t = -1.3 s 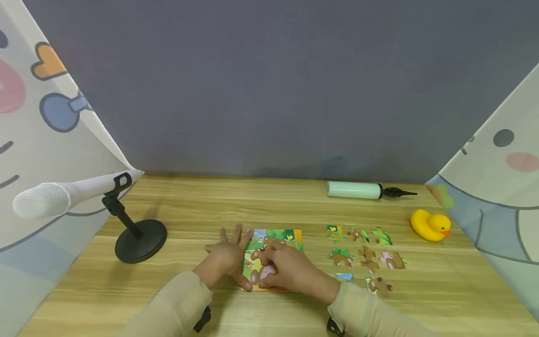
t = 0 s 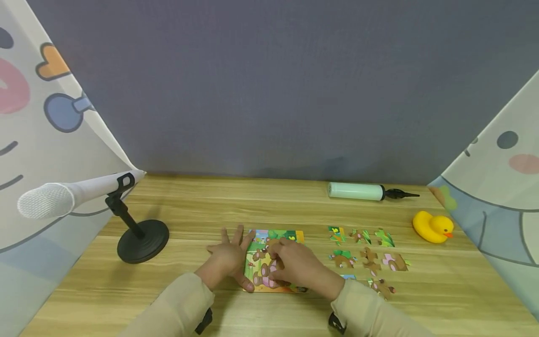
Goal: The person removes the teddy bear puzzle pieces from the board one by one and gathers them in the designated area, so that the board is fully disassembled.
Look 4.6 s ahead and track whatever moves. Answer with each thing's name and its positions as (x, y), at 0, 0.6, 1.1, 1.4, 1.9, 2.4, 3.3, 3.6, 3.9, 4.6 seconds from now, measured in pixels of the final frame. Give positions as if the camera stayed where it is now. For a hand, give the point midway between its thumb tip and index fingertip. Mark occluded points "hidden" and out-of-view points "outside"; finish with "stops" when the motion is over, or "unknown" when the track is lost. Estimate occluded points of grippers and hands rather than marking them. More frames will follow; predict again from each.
yellow puzzle piece with bear foot: (265, 270) (267, 266) (267, 265) (267, 265) (268, 266) (268, 265) (331, 264) (354, 268) (378, 276) (408, 288)
right hand: (271, 278) (273, 275) (276, 276) (275, 275) (275, 274) (275, 274) (335, 272) (362, 276) (390, 284) (422, 297)

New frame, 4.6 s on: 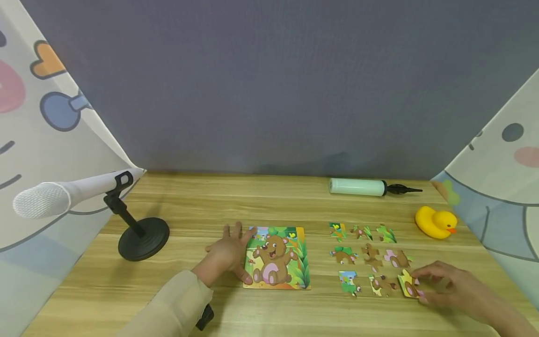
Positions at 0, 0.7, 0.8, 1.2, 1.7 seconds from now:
right hand: (424, 294) (424, 296) (425, 294) (426, 278) (405, 270)

